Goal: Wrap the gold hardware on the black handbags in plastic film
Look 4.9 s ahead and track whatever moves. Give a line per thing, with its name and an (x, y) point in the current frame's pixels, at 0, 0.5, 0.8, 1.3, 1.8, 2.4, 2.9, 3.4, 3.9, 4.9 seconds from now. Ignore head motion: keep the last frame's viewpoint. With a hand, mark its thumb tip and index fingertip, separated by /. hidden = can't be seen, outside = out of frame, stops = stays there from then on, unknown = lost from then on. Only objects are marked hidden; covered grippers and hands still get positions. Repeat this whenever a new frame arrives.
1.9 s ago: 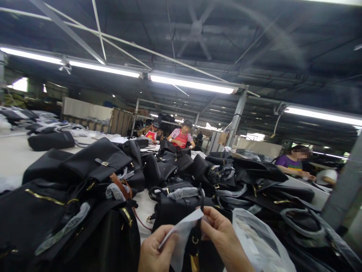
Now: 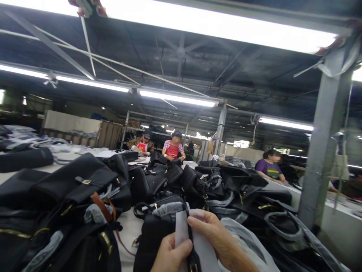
black flap handbag with gold clasp: (170, 246) (171, 249) (169, 246) (170, 249) (167, 247) (168, 255) (170, 259) (169, 257) (169, 257) (171, 260)
translucent plastic film sheet: (193, 240) (196, 246) (192, 239) (193, 245) (193, 245) (195, 252) (194, 257) (191, 253) (181, 246) (185, 251)
left hand: (193, 242)/(197, 243) (196, 251)/(200, 247) (186, 225)/(190, 233) (199, 246)/(197, 243) (183, 239)/(193, 243) (191, 244)/(189, 252) (190, 257)/(190, 258) (189, 254)/(186, 262) (193, 251)/(191, 251) unknown
right hand: (187, 220)/(184, 221) (190, 223)/(188, 222) (190, 212)/(186, 215) (185, 220)/(184, 218) (185, 220)/(187, 221) (184, 229)/(186, 216) (185, 228)/(188, 224) (190, 246)/(187, 250) (181, 234)/(181, 250) (183, 225)/(189, 238)

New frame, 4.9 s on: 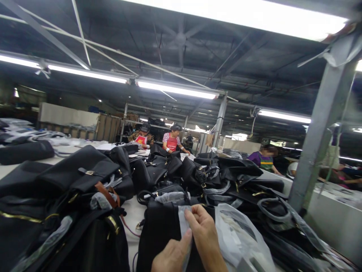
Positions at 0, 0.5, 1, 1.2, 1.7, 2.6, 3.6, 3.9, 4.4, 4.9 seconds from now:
black flap handbag with gold clasp: (173, 238) (172, 237) (172, 237) (172, 237) (174, 241) (177, 233) (178, 235) (177, 235) (175, 234) (179, 240)
translucent plastic film sheet: (185, 230) (183, 233) (184, 238) (182, 241) (181, 246) (184, 235) (182, 236) (183, 237) (186, 233) (185, 243)
right hand: (183, 209)/(189, 220) (186, 213)/(187, 222) (186, 217)/(189, 222) (182, 214)/(187, 212) (184, 212)/(187, 215) (188, 213)/(187, 214) (193, 215)/(190, 215) (187, 214)/(183, 221) (186, 211)/(186, 224) (193, 213)/(188, 226)

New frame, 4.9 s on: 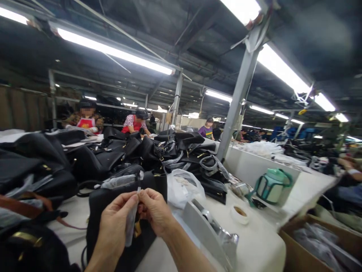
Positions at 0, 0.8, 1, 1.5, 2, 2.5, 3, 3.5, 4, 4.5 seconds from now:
black flap handbag with gold clasp: (126, 219) (124, 225) (124, 225) (125, 224) (119, 218) (115, 216) (118, 216) (117, 216) (116, 218) (116, 222)
small piece of clear tape: hidden hidden (227, 232) (241, 244) (191, 222) (132, 196) (133, 197) (129, 197) (131, 198) hidden
left hand: (142, 196)/(138, 194) (134, 195)/(131, 192) (135, 195)/(132, 192) (135, 195)/(131, 192) (133, 194)/(134, 198) (131, 195)/(135, 200) (129, 193)/(128, 199) (127, 194)/(132, 201) (130, 199)/(133, 203) (120, 200)/(130, 206)
right hand: (140, 188)/(138, 201) (219, 218)/(229, 228) (217, 224)/(228, 234) (246, 249)/(252, 259) unknown

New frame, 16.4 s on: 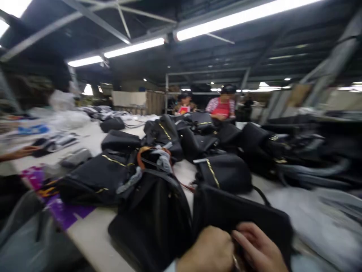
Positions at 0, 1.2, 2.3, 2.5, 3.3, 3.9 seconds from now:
black flap handbag with gold clasp: (240, 230) (245, 265) (250, 267) (251, 265) (251, 264) (250, 262)
left hand: (232, 242)/(230, 250) (246, 268)/(238, 260) outside/(241, 264) outside/(245, 269) (241, 259)/(243, 264) (241, 263)/outside
right hand: (227, 221)/(228, 227) (249, 235)/(255, 241) (250, 235)/(254, 239) (251, 236)/(255, 239) stops

